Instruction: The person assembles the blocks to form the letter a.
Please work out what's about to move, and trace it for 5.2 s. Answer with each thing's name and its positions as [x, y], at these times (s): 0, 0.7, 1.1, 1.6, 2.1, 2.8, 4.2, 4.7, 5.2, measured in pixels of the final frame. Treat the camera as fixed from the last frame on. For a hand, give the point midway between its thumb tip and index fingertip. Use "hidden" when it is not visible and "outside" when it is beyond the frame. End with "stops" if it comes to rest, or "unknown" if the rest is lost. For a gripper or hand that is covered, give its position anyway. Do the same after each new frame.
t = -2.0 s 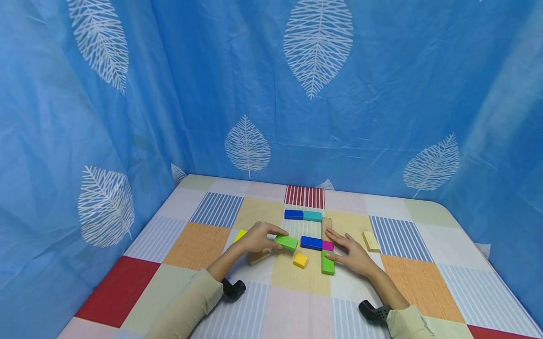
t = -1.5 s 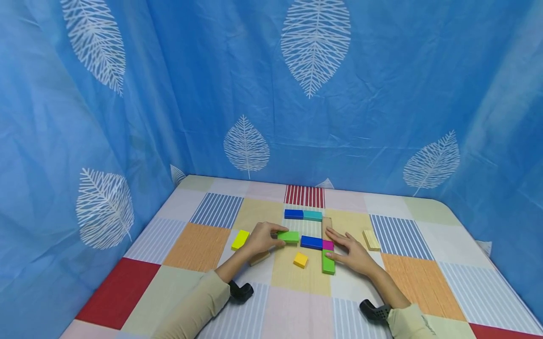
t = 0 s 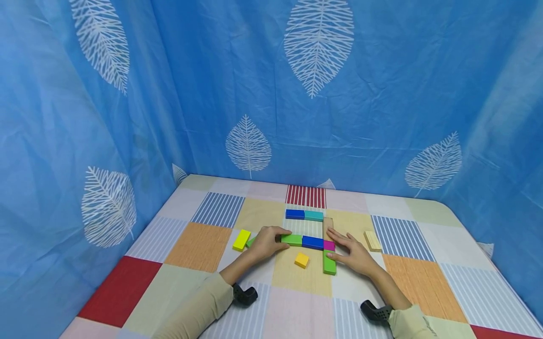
small orange-yellow square block: [302, 260] [302, 260] [302, 260] [303, 261] [324, 293] [325, 301] stops
plain wooden rectangular block: [258, 256] [258, 256] [258, 256] [258, 256] [258, 256] [258, 256] [258, 256] [260, 254] [270, 259]
left hand: [293, 239] [294, 235] [309, 259] [307, 262] [328, 293] [320, 287] [264, 261] [267, 258] [280, 261]

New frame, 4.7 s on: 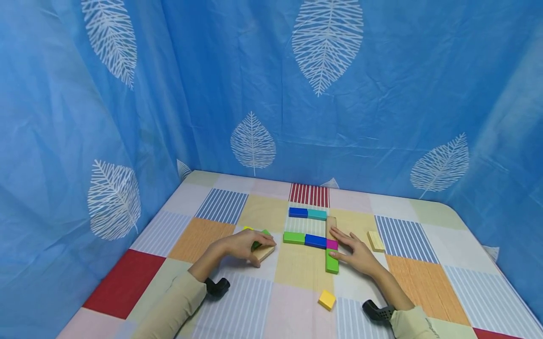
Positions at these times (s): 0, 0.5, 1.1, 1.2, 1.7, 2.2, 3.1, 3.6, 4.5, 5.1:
plain wooden rectangular block: [264, 252] [274, 257] [274, 258] [273, 257] [276, 248] stops
green rectangular block: [261, 236] [261, 236] [261, 236] [261, 236] [261, 236] [261, 236] [261, 236] [261, 236] [261, 241] [293, 284]
left hand: [270, 256] [283, 259] [280, 256] [279, 255] [280, 249] [282, 248] [283, 245] [270, 237] [268, 244] [300, 292]

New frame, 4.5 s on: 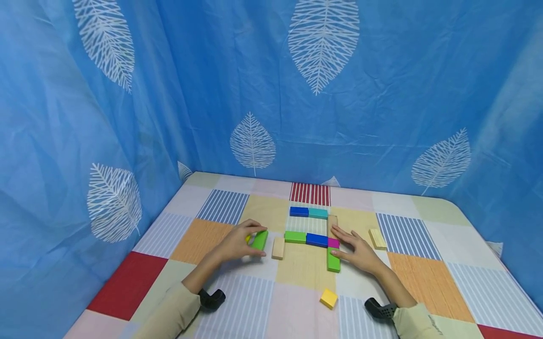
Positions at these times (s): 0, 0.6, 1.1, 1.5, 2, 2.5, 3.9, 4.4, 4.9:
green rectangular block: [260, 240] [291, 283] [288, 288] [283, 289] [285, 279] [287, 274] stops
left hand: [269, 243] [301, 291] [295, 291] [289, 292] [285, 277] [283, 272] [282, 267] [279, 260] [252, 239]

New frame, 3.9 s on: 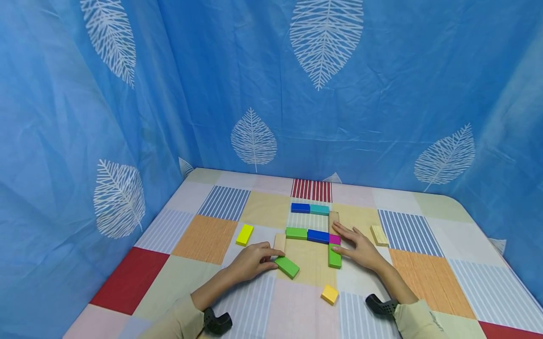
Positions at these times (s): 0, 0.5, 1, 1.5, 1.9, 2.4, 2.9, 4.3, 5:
bright yellow rectangular block: [244, 234] [244, 234] [244, 234] [245, 237] [282, 250] [315, 272] [313, 274] [313, 274] [314, 280]
left hand: [283, 263] [281, 256] [253, 235] [250, 238] [286, 252] [322, 275] [307, 250] [285, 247] [285, 247]

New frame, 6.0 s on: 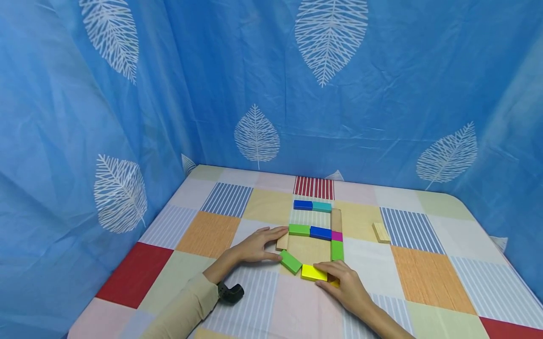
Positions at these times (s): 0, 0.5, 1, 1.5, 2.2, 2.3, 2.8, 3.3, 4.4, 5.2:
small orange-yellow square block: [335, 282] [335, 282] [335, 282] [335, 282] [338, 283] [339, 283] [337, 271] stops
cream rectangular block: [381, 233] [381, 233] [381, 233] [381, 233] [381, 233] [381, 233] [381, 233] [381, 233] [381, 233] [376, 243]
right hand: [317, 275] [316, 276] [316, 275] [318, 273] [340, 290] [342, 289] [343, 276] [341, 274] [376, 239] [384, 246]

